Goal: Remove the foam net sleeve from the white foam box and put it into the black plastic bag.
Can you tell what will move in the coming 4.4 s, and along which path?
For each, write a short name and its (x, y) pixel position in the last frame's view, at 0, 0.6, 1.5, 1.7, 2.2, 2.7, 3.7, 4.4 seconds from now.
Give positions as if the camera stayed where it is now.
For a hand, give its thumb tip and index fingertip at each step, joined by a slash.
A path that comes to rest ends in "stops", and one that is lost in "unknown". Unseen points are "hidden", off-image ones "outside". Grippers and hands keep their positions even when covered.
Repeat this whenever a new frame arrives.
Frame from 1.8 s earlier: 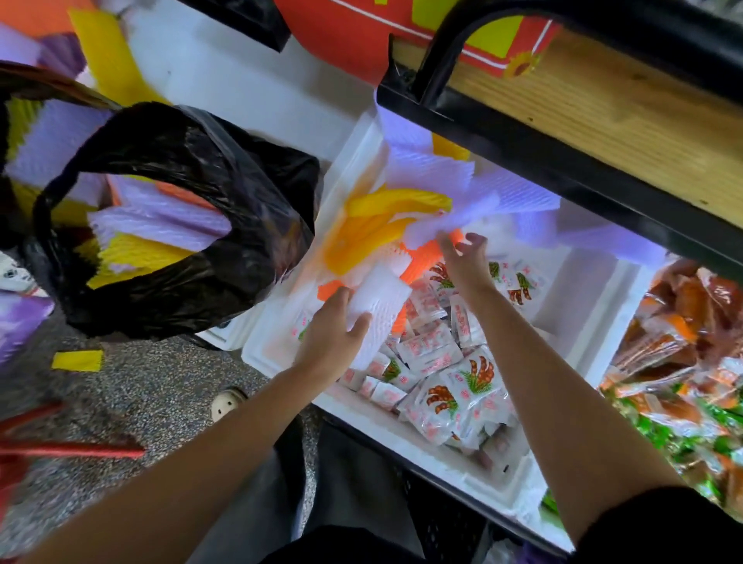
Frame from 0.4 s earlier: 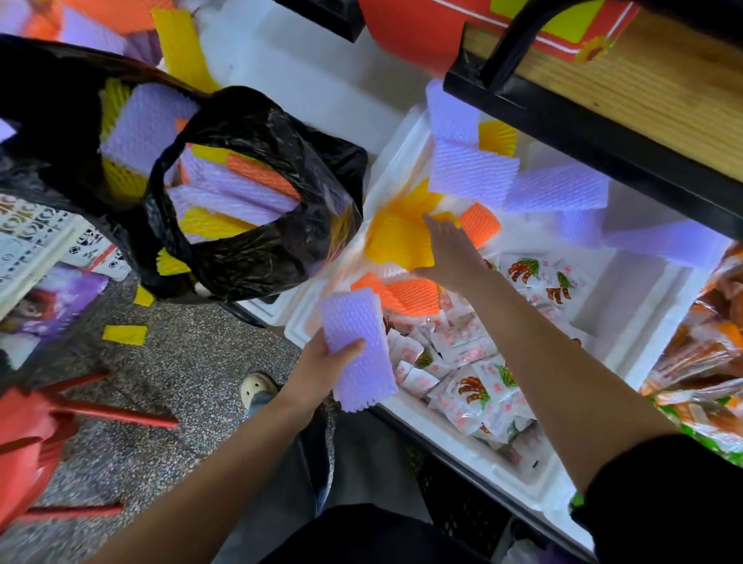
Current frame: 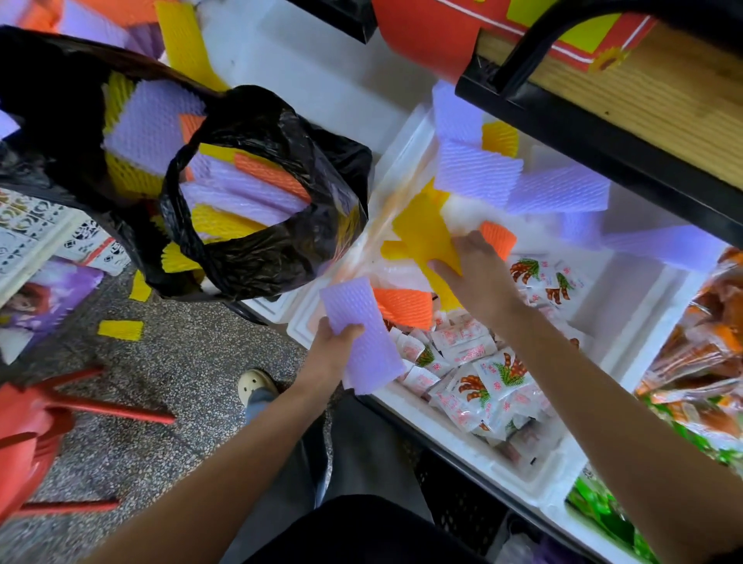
purple foam net sleeve: (362, 335) (368, 297) (335, 297) (340, 298) (365, 267) (405, 249) outside (92, 69)
yellow foam net sleeve: (430, 242) (398, 336) (357, 343) (362, 345) (400, 317) (438, 323) outside (62, 106)
white foam net sleeve: hidden (439, 299) (449, 259) (448, 271) (434, 289) (482, 297) outside (151, 105)
orange foam net sleeve: (497, 240) (497, 240) (488, 243) (488, 246) (470, 264) (547, 283) outside (46, 171)
yellow foam net sleeve: (397, 250) (397, 250) (397, 250) (397, 250) (397, 250) (339, 229) (251, 197) (316, 258)
left hand: (358, 323)/(349, 315) (387, 307)/(384, 320) (369, 335)/(352, 320) (376, 336)/(359, 320) (414, 293)/(383, 282) (451, 287)/(434, 283) outside (116, 169)/(102, 93)
right hand: (433, 258)/(452, 247) (403, 330)/(402, 324) (447, 269)/(490, 247) (447, 276)/(508, 253) (429, 295)/(430, 279) (486, 319)/(505, 279) (141, 227)/(198, 150) (309, 211)/(335, 219)

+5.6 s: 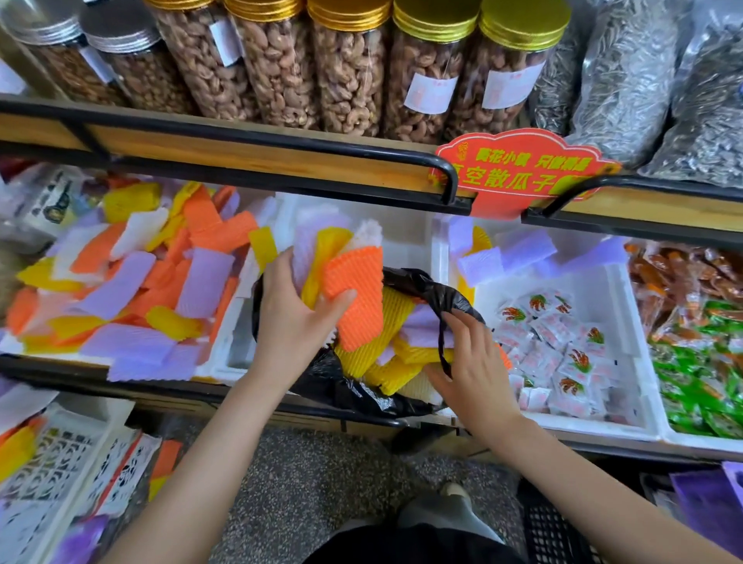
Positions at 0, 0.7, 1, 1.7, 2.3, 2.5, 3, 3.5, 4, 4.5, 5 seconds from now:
black plastic bag: (371, 349) (352, 328) (345, 322) (356, 326) (319, 338) stops
white foam net sleeve: (367, 236) hidden hidden (412, 337) (412, 337) (412, 337) (412, 337) (412, 337) (412, 337) (412, 337) hidden
orange foam net sleeve: (356, 295) (382, 335) (386, 319) (405, 357) (418, 377) (418, 377) (418, 377) (418, 377) (418, 377) (418, 377) hidden
yellow foam net sleeve: (377, 331) (358, 307) (350, 297) (368, 307) (356, 324) (356, 324) (356, 324) (356, 324) (356, 324) (356, 324) hidden
orange foam net sleeve: (504, 358) (504, 358) (504, 358) (504, 358) (507, 352) (491, 358) (481, 340) (494, 325) (504, 335) (514, 344) (525, 354)
purple foam net sleeve: (479, 266) (479, 266) (479, 266) (479, 266) (479, 266) (479, 266) (476, 275) (505, 313) (482, 350) (474, 365) (500, 323)
yellow foam net sleeve: (469, 297) (469, 297) (469, 297) (469, 297) (469, 297) (469, 297) (469, 297) (469, 297) (469, 297) (448, 302) (524, 321)
left hand: (357, 288)/(310, 251) (371, 336)/(365, 286) (356, 332)/(373, 298) (405, 317)/(400, 301) (500, 371)/(504, 346) (480, 372)/(481, 350) (484, 349)/(478, 349) (498, 323)/(488, 319) (492, 352)/(481, 341) (485, 362)/(465, 357) (528, 311)/(505, 317)
right hand: (428, 366)/(442, 319) (474, 279)/(473, 286) (459, 275)/(460, 281) (494, 279)/(489, 266) (539, 340)/(524, 317) (516, 309)/(504, 283) (483, 285)/(475, 261) (509, 320)/(497, 305) (489, 333)/(478, 336) (452, 308)/(453, 309) (532, 317)/(532, 312)

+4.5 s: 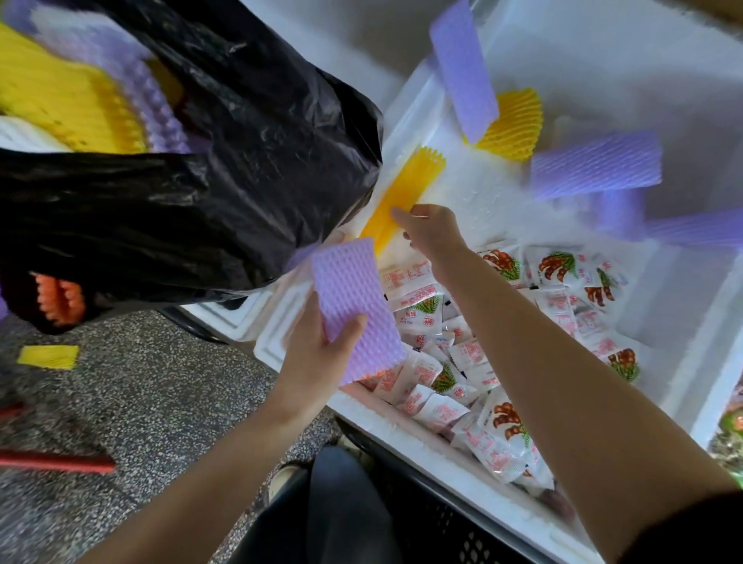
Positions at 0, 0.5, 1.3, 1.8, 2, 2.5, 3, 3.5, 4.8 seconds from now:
orange foam net sleeve: (439, 308) (446, 335) (446, 317) (446, 308) (442, 308) (433, 307) (431, 314) hidden hidden
purple foam net sleeve: (355, 309) (441, 259) (431, 231) (435, 221) (440, 223) (437, 224) (435, 227) (424, 247) (448, 247)
yellow foam net sleeve: (403, 198) (496, 272) (478, 245) (478, 233) (483, 242) (474, 206) (474, 213) (462, 242) hidden
purple foam net sleeve: (596, 164) (596, 164) (562, 170) (498, 223) (493, 238) (489, 239) (489, 245) (478, 266) (519, 232)
purple foam net sleeve: (620, 213) (620, 213) (620, 213) (620, 213) (620, 213) (608, 191) (629, 170) (620, 257) (491, 232)
purple foam net sleeve: (697, 229) (697, 229) (697, 229) (697, 229) (697, 229) (697, 229) (697, 229) (697, 229) (484, 347)
left hand: (371, 312)/(354, 291) (497, 256)/(463, 256) (470, 249)/(461, 231) (487, 224)/(466, 234) (498, 255)/(479, 243) (478, 248)/(459, 235) (471, 255)/(458, 242) (456, 271)/(441, 267) (531, 292)/(497, 255)
right hand: (399, 209)/(408, 214) (500, 272)/(506, 263) (587, 194)/(596, 171) (489, 282)/(482, 239) (495, 302)/(481, 259) (575, 218)/(632, 197) (620, 186)/(624, 195) (608, 286)/(638, 289) (468, 353)/(512, 267)

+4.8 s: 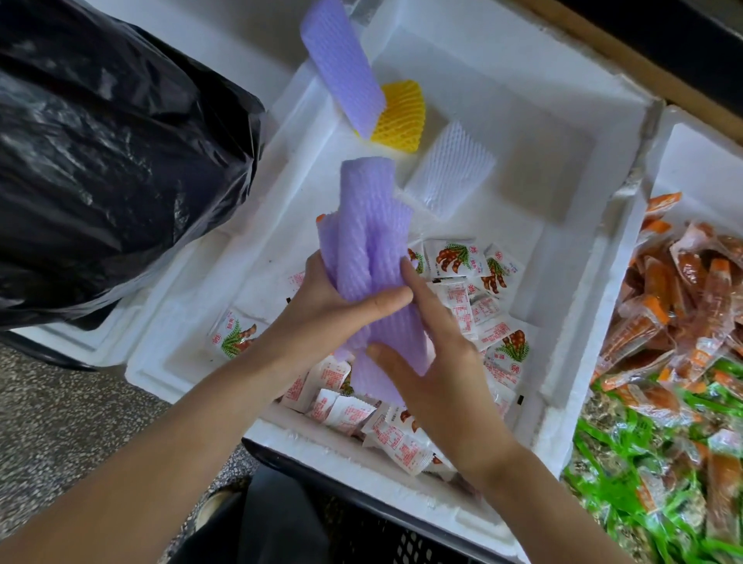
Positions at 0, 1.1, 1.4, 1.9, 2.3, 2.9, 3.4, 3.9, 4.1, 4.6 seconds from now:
purple foam net sleeve: (329, 244) (270, 221) (269, 221) (273, 216) (272, 217) (246, 159) hidden hidden hidden hidden
purple foam net sleeve: (397, 227) (340, 193) (337, 192) (342, 187) (341, 189) hidden hidden hidden hidden hidden
purple foam net sleeve: (368, 227) (293, 173) (289, 171) (296, 172) (298, 179) (299, 73) hidden hidden hidden hidden
purple foam net sleeve: (391, 343) (334, 260) (334, 260) (339, 259) (340, 267) (344, 289) hidden hidden hidden hidden
white foam net sleeve: (449, 170) (422, 96) (335, 78) (383, 114) (384, 148) (381, 173) hidden hidden hidden hidden
purple foam net sleeve: (342, 66) (342, 66) (290, 42) (400, 94) (408, 103) (416, 179) hidden hidden hidden hidden
yellow foam net sleeve: (399, 115) (399, 115) (399, 115) (422, 118) (440, 120) (436, 180) hidden hidden hidden outside
left hand: (412, 285)/(384, 251) (343, 249)/(323, 226) (341, 249)/(325, 225) (342, 245)/(330, 225) (339, 246)/(322, 224) (368, 221)/(320, 158) unknown
right hand: (359, 352)/(394, 261) (428, 127)/(444, 110) (340, 90)/(363, 75) (383, 120)/(422, 132) (393, 161)/(431, 152) (381, 258)/(423, 163) unknown

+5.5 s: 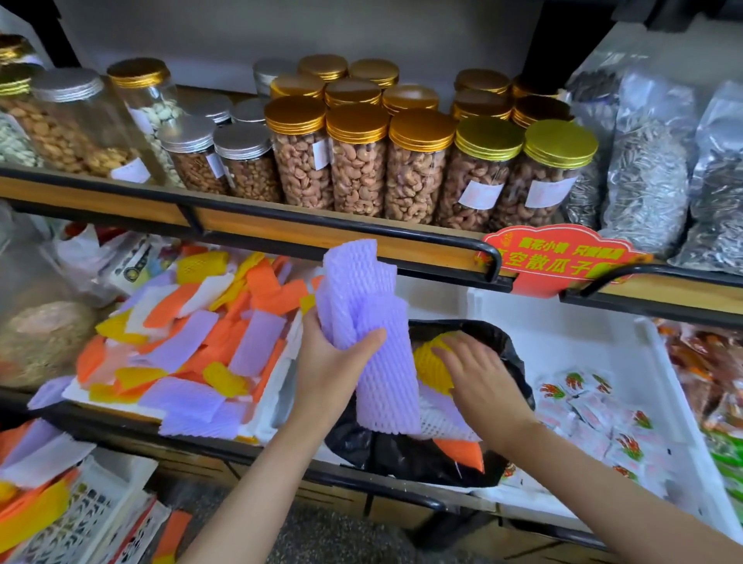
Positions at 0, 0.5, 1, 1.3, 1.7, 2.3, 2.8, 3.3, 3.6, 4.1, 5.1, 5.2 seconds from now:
black plastic bag: (430, 407) (427, 400) (449, 368) (532, 353) (538, 381) (545, 404) (568, 387) (566, 420) (591, 466) stops
orange foam net sleeve: hidden (458, 320) (509, 314) (586, 300) (682, 333) outside stops
purple foam net sleeve: (351, 288) (484, 352) (517, 340) (609, 342) (712, 381) (731, 402) (731, 402) hidden hidden hidden hidden hidden
purple foam net sleeve: (387, 366) (462, 422) (528, 360) (618, 361) (670, 388) outside outside outside hidden hidden hidden hidden
yellow foam net sleeve: (317, 321) (317, 321) (317, 321) (317, 321) (317, 321) (317, 321) (317, 321) (317, 321) (317, 321) (317, 321) (281, 330) (290, 322)
purple foam net sleeve: (257, 343) (257, 343) (257, 343) (257, 343) (257, 343) (257, 343) (257, 343) (257, 343) (257, 343) (257, 343) (269, 329) (277, 325)
left hand: (381, 333)/(344, 305) (473, 385)/(448, 322) (484, 393)/(492, 330) (563, 385)/(572, 327) (649, 404)/(668, 354) (654, 396)/(679, 346) (707, 304)/(713, 313) (606, 331)/(587, 326) (559, 319)/(547, 315) (257, 363)/(253, 348) (276, 340)/(272, 325) (282, 346)/(283, 324)
right hand: (461, 405)/(441, 356) (542, 345)/(550, 363) (569, 291)/(576, 304) (683, 247)/(686, 258) outside outside outside outside (636, 302)/(635, 288) (349, 354)/(354, 334) (279, 336)/(284, 326) (276, 339)/(285, 329)

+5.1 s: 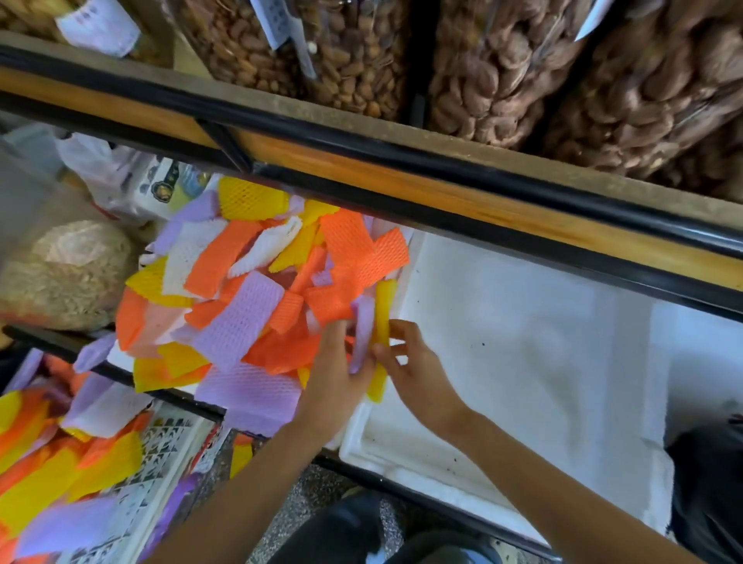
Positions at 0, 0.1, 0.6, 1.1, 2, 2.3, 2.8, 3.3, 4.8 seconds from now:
black plastic bag: (708, 494) (708, 494) (708, 494) (708, 494) (708, 494) (708, 494) (708, 494) (708, 494) outside
yellow foam net sleeve: (381, 337) (395, 327) (372, 321) (381, 331) (398, 308) (437, 321) (686, 353) hidden hidden
purple foam net sleeve: (362, 331) (376, 333) (372, 380) (369, 390) (399, 347) (436, 364) (635, 415) hidden outside
purple foam net sleeve: (247, 390) (247, 390) (249, 392) (317, 378) (361, 409) (394, 427) (574, 496) hidden hidden
purple foam net sleeve: (238, 320) (238, 320) (238, 320) (238, 320) (243, 307) (245, 305) (561, 429) hidden hidden
left hand: (372, 349)/(366, 325) (385, 371)/(386, 332) (282, 443)/(278, 383) (309, 391)/(297, 379) (247, 351)/(246, 316) (230, 334)/(232, 315) (547, 477)/(556, 432) unknown
right hand: (378, 346)/(385, 328) (374, 356)/(386, 335) (376, 378)/(384, 359) (365, 396)/(384, 368) (375, 389)/(403, 358) (410, 404)/(439, 373) (590, 473)/(642, 425) unknown

